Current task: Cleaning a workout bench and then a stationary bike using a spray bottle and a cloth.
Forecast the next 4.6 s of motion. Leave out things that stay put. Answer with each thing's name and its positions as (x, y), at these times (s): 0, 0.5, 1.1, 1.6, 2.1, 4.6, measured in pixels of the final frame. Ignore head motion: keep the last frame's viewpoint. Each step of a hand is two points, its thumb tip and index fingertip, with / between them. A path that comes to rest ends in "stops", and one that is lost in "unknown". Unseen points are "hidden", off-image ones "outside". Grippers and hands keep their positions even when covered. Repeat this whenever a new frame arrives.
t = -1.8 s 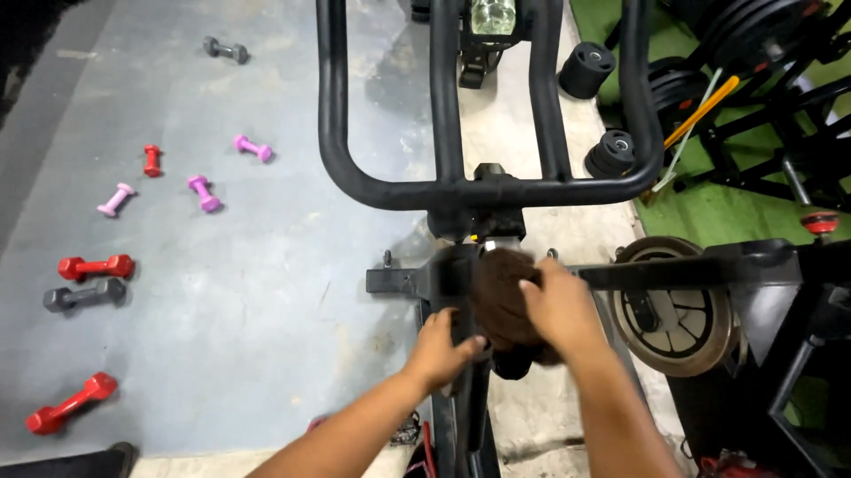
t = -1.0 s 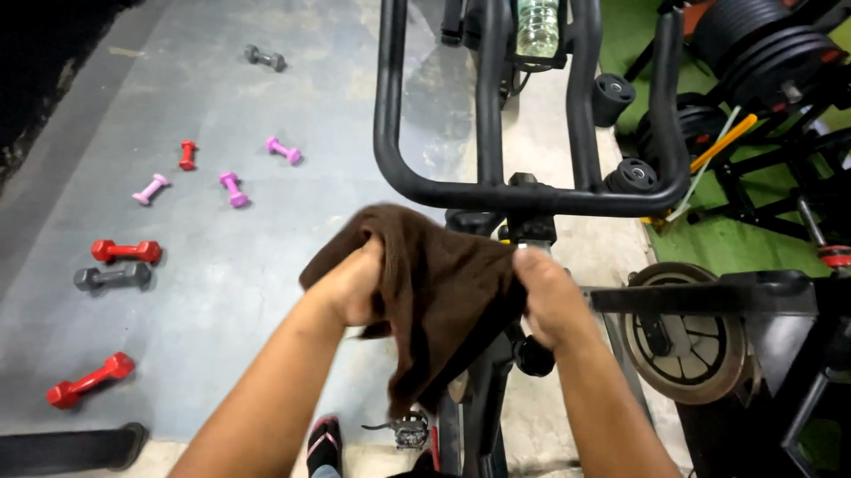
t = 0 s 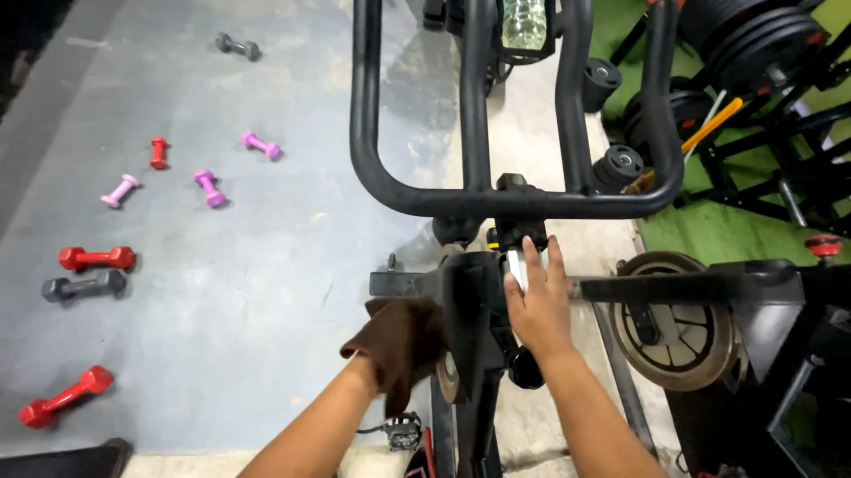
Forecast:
brown cloth: (402, 343) (466, 288) (459, 295) (449, 287) (474, 275) (394, 43)
left hand: (425, 348)/(431, 334) (489, 269)/(481, 261) (496, 284)/(479, 271) (482, 285)/(465, 271) (500, 293)/(507, 281) outside
right hand: (510, 278)/(529, 241) (520, 278)/(532, 244) (520, 264)/(530, 233) (512, 267)/(527, 233) (520, 274)/(535, 240) (334, 70)/(369, 59)

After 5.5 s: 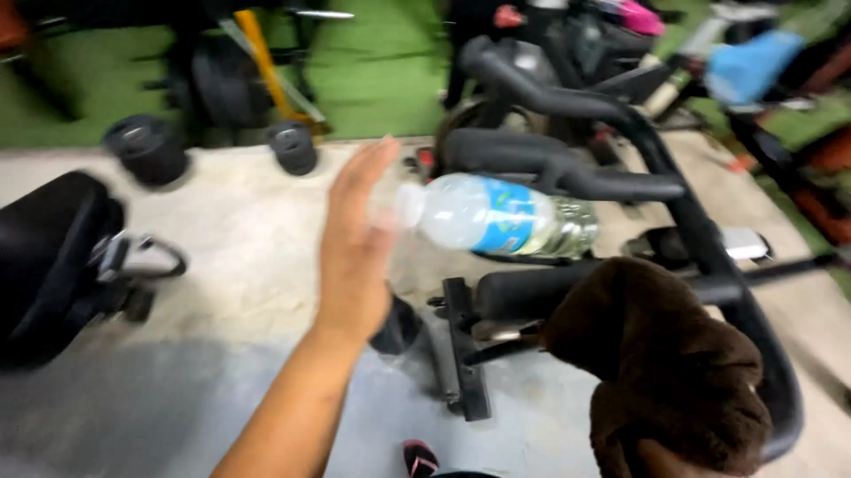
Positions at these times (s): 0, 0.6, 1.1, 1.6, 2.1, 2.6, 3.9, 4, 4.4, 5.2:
brown cloth: (658, 358) (578, 321) (567, 245) (586, 242) (570, 303) (529, 213) (505, 124) (499, 160) (441, 235) (593, 216)
clear plastic bottle with blue label: (499, 216) (499, 216) (499, 216) (499, 216) (499, 216) (499, 216) (499, 216) (499, 216) (546, 225) (782, 184)
left hand: (396, 219)/(389, 150) (407, 87)/(468, 127) (531, 115)/(589, 111) (525, 123)/(590, 132) (523, 124)/(582, 133) (517, 125)/(576, 130) (579, 152)/(616, 190) (590, 140)/(631, 181) (562, 194)/(602, 221) (706, 200)/(770, 200)
right hand: outside/(650, 456) (497, 331)/(497, 312) (520, 216)/(569, 207) (563, 231)/(590, 223) (580, 289)/(592, 294) (535, 209)/(567, 190) (532, 121)/(534, 125) (516, 158)/(516, 161) (452, 239)/(466, 246) (575, 207)/(602, 209)

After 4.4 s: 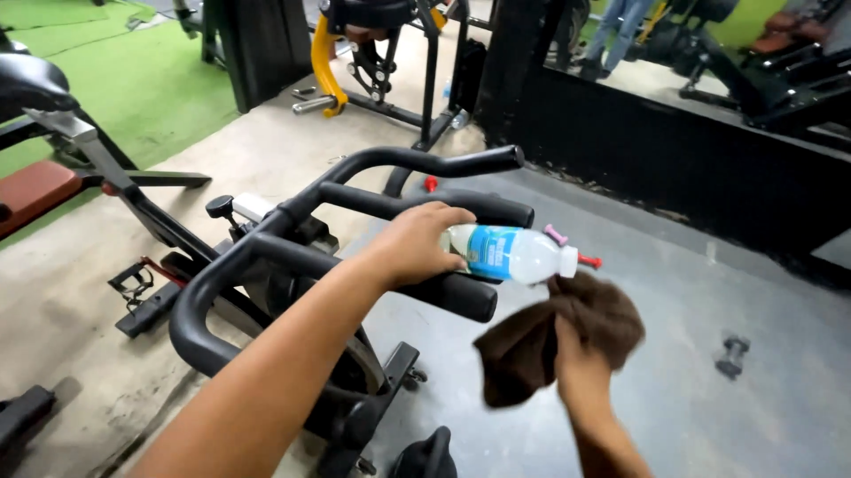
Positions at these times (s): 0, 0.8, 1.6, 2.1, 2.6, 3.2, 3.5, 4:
brown cloth: (558, 332) (490, 217) (468, 222) (483, 229) (459, 268) (529, 244) (471, 227) (521, 241)
clear plastic bottle with blue label: (503, 252) (384, 130) (386, 138) (402, 146) (436, 155) (455, 162) (436, 150) (449, 170)
left hand: (463, 263)/(472, 220) (411, 169)/(378, 141) (406, 177)/(376, 153) (418, 187)/(389, 158) (442, 198)/(413, 155) (456, 215)/(426, 157) (444, 206)/(414, 155) (452, 218)/(425, 163)
right hand: (555, 319)/(549, 304) (463, 249)/(453, 230) (456, 252)/(459, 252) (448, 256)/(450, 256) (454, 320)/(434, 294) (518, 250)/(516, 229) (495, 250)/(476, 236) (527, 238)/(531, 219)

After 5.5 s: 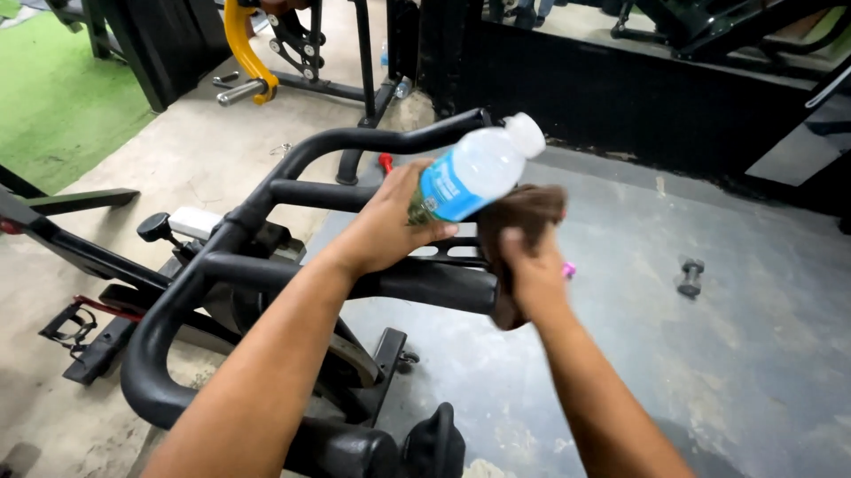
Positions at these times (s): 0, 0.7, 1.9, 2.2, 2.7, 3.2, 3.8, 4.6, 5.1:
brown cloth: (519, 232) (600, 285) (331, 277) (291, 271) (127, 466) (349, 356) (294, 233) (321, 244) (292, 256)
clear plastic bottle with blue label: (472, 173) (493, 228) (481, 236) stops
left hand: (455, 229)/(438, 158) (453, 230)/(463, 193) (144, 294)/(158, 270) (57, 327)/(95, 293) (71, 329)/(58, 295) (209, 292)/(176, 266) (275, 325)/(255, 251) (271, 316)/(233, 243) (265, 313)/(232, 246)
right hand: (514, 232)/(517, 206) (592, 313)/(593, 284) (287, 314)/(270, 289) (238, 296)/(224, 280) (200, 367)/(169, 351) (317, 293)/(293, 278) (291, 247)/(291, 243) (323, 251)/(309, 232) (282, 267)/(275, 256)

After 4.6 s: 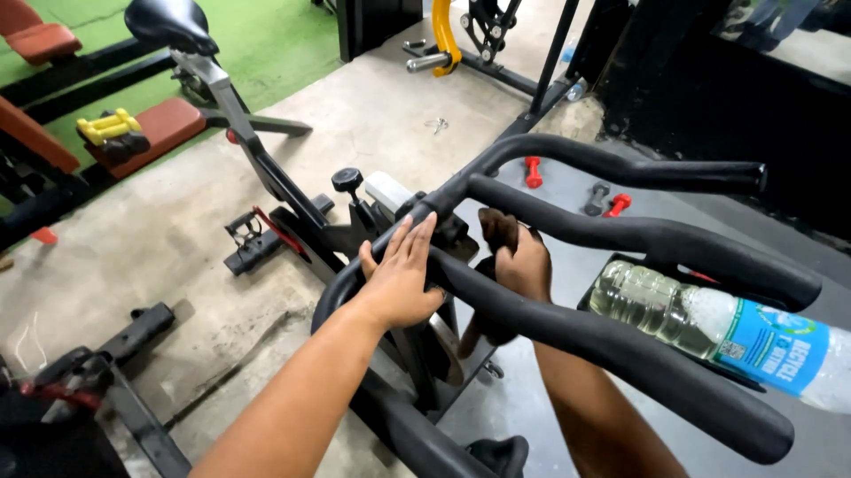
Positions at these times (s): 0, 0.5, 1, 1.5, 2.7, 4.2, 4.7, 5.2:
brown cloth: (497, 239) (467, 242) (392, 375) (440, 457) (471, 433) (501, 353) (504, 269) (475, 238)
left hand: (439, 296)/(430, 214) (435, 291)/(428, 216) (424, 246)/(423, 210) (398, 224)/(405, 214) (319, 314)/(364, 285) (470, 371)/(456, 345) (473, 320)/(457, 329) (489, 286)/(481, 279)
right hand: (497, 247)/(489, 223) (455, 249)/(451, 236) (414, 336)/(393, 335) (499, 408)/(470, 421) (386, 392)/(397, 383) (553, 354)/(516, 348) (483, 284)/(486, 271) (439, 248)/(446, 229)

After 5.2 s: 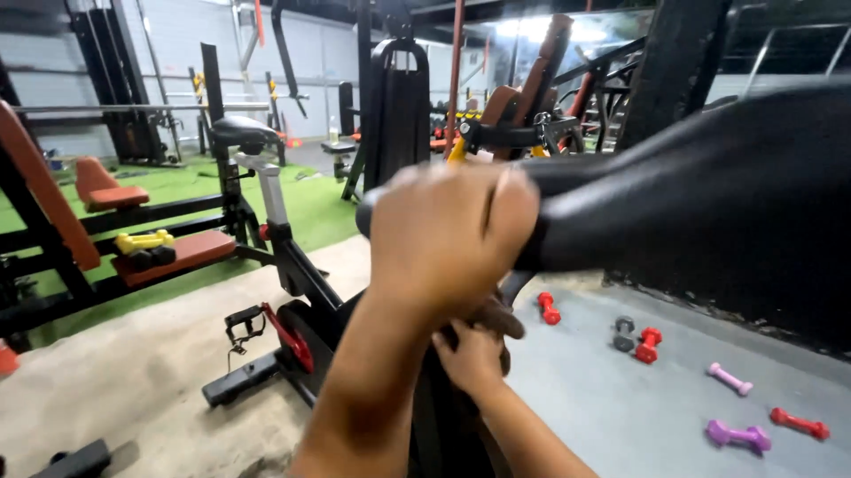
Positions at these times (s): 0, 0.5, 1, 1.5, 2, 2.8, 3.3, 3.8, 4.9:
brown cloth: (489, 321) (437, 440) (491, 337) (461, 435) outside outside (434, 476) (490, 393) (530, 461)
left hand: (520, 185)/(506, 221) (524, 234)/(529, 179) (469, 350)/(462, 299) (436, 338)/(454, 318) (449, 355)/(437, 315) (448, 357)/(430, 318) (445, 357)/(427, 318) (444, 359)/(425, 318) (471, 382)/(459, 344)
right hand: (443, 335)/(451, 313) (430, 455)/(433, 437) (431, 368)/(460, 336) (431, 458)/(442, 412) outside outside outside (465, 444)/(483, 405) (513, 469)/(520, 450)

